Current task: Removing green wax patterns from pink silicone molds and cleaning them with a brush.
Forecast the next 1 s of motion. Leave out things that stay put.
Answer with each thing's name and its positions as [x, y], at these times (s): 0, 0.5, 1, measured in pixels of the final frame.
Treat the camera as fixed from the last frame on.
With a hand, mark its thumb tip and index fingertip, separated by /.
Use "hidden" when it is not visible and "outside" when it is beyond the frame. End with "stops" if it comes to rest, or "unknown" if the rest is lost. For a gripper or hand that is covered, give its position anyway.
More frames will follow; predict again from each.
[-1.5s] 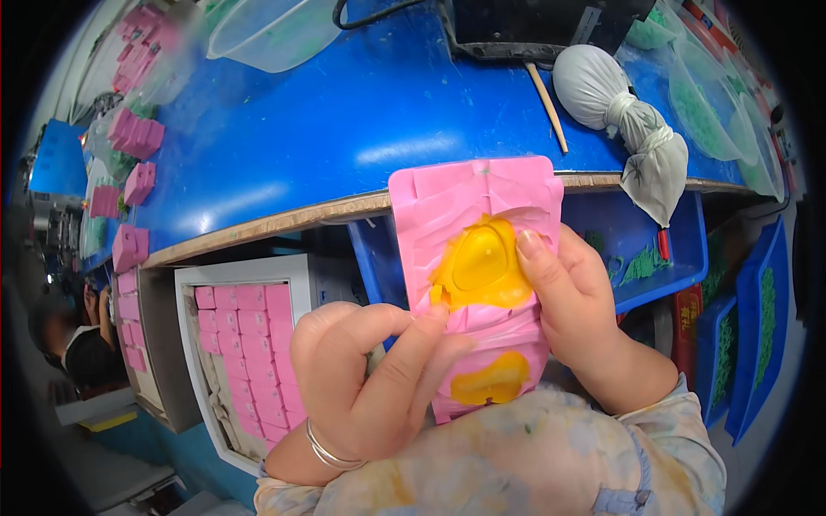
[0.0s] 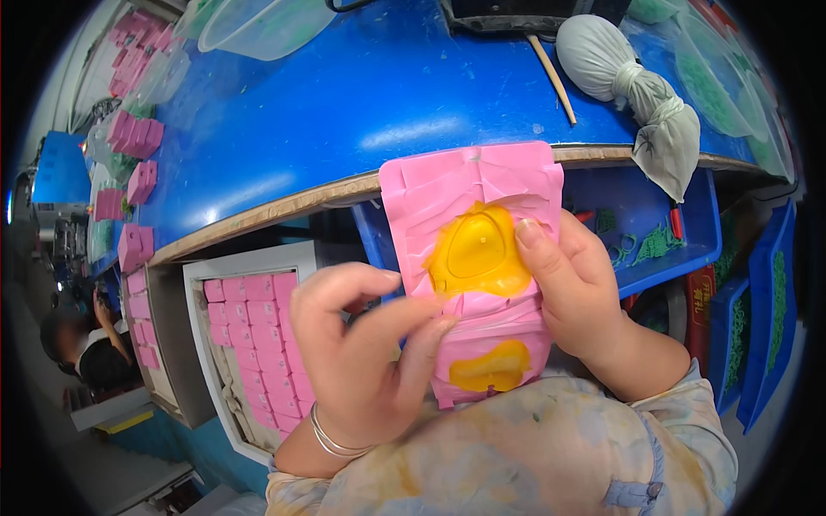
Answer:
left hand: [432, 321]/[421, 299] [439, 311]/[430, 269] [430, 304]/[430, 260]
right hand: [529, 224]/[479, 212] [520, 243]/[476, 218] [520, 239]/[477, 220]

